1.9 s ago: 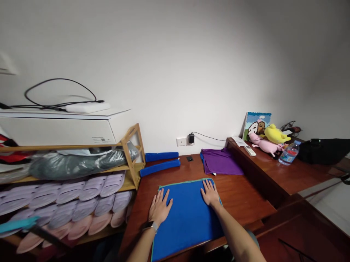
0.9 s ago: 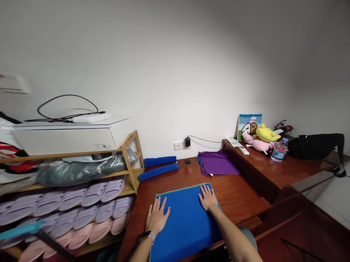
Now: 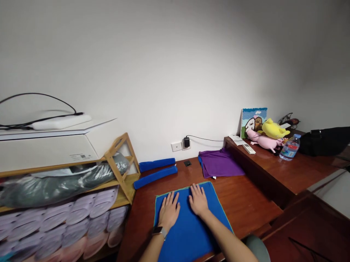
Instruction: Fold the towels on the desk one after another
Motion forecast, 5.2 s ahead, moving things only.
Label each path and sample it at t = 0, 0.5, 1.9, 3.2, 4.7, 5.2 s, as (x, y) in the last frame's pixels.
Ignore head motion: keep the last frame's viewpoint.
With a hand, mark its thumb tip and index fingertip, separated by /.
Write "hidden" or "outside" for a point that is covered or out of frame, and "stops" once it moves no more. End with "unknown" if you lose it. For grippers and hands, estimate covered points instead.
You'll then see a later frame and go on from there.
left hand: (177, 204)/(178, 194) (172, 203)/(169, 194) (182, 244)/(179, 226) (175, 245)/(169, 227) (156, 219)/(153, 212) (161, 200)/(160, 204)
right hand: (190, 196)/(191, 186) (201, 190)/(201, 183) (205, 224)/(205, 210) (210, 221)/(211, 207) (214, 192)/(213, 186) (207, 186)/(207, 185)

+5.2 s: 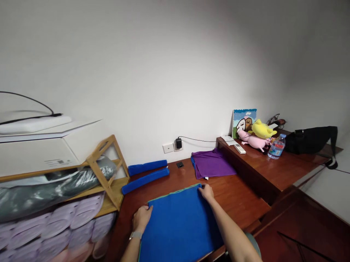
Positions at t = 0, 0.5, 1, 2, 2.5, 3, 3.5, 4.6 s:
blue square towel with green trim: (179, 223) (184, 217) (208, 156) (207, 163) (210, 166) stops
long blue towel: (146, 180) (146, 180) (146, 180) (146, 180) (148, 180) (152, 183) (150, 157) (193, 220)
left hand: (152, 205)/(151, 209) (158, 195)/(156, 197) (192, 150)/(192, 149) (127, 203)/(127, 200) (144, 179)/(146, 177) (155, 180)/(154, 177) (149, 148)/(153, 147) (127, 175)/(123, 185)
right hand: (200, 188)/(200, 186) (208, 181)/(207, 179) (229, 144)/(226, 142) (234, 168)/(233, 168) (221, 186)/(222, 186) (219, 193)/(219, 195) (217, 193)/(216, 196) (206, 145)/(209, 142)

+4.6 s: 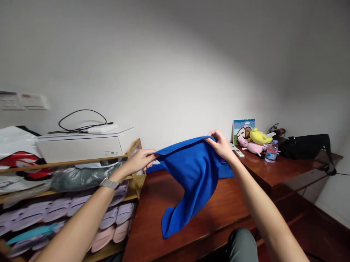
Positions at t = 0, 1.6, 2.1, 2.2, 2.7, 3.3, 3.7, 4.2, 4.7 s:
long blue towel: (196, 175) (187, 197) (188, 215) (189, 214) (186, 215) stops
right hand: (204, 138)/(207, 139) (262, 146)/(259, 151) (230, 181)/(229, 184) (229, 182)/(229, 184) (227, 181)/(227, 180) (215, 188)/(214, 184) (181, 198)/(179, 192) (223, 186)/(224, 181) (190, 194)/(190, 188)

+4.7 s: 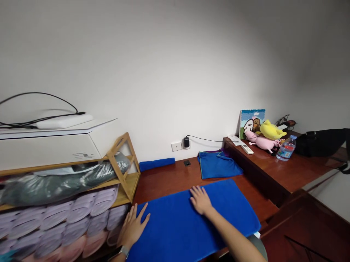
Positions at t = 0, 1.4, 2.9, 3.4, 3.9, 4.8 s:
left hand: (148, 215)/(145, 204) (148, 213)/(145, 204) (162, 212)/(162, 201) (158, 217)/(156, 206) (145, 219)/(139, 209) (152, 210)/(145, 201)
right hand: (192, 198)/(191, 189) (219, 187)/(220, 180) (214, 190)/(213, 183) (195, 203)/(194, 194) (226, 187)/(228, 180) (227, 186)/(229, 179)

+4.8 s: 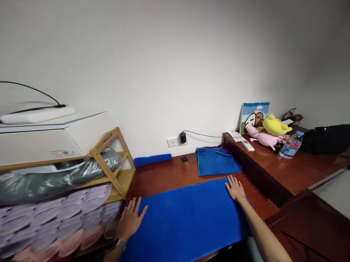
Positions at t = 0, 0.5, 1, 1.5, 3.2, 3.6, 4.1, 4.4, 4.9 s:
left hand: (146, 208)/(139, 198) (149, 208)/(145, 198) (139, 238)/(137, 223) (131, 244)/(128, 228) (138, 213)/(136, 202) (137, 214)/(134, 203) (172, 201)/(171, 191) (144, 208)/(139, 199) (139, 210)/(132, 202)
right hand: (225, 184)/(227, 177) (214, 187)/(216, 179) (212, 202)/(212, 192) (213, 198)/(213, 189) (206, 188)/(206, 180) (226, 184)/(227, 177) (186, 193)/(187, 184) (218, 183)/(221, 176) (223, 183)/(226, 176)

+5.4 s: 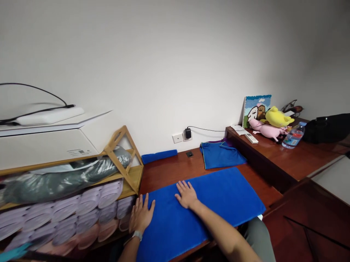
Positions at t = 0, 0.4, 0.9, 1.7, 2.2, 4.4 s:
left hand: (153, 201)/(146, 194) (150, 202)/(145, 193) (153, 202)/(146, 195) (152, 200)/(144, 194) (153, 203)/(148, 194) (254, 211)/(259, 205)
right hand: (175, 194)/(176, 184) (232, 172)/(234, 167) (233, 172)/(235, 166) (232, 172)/(234, 167) (170, 200)/(171, 189) (235, 164)/(234, 165)

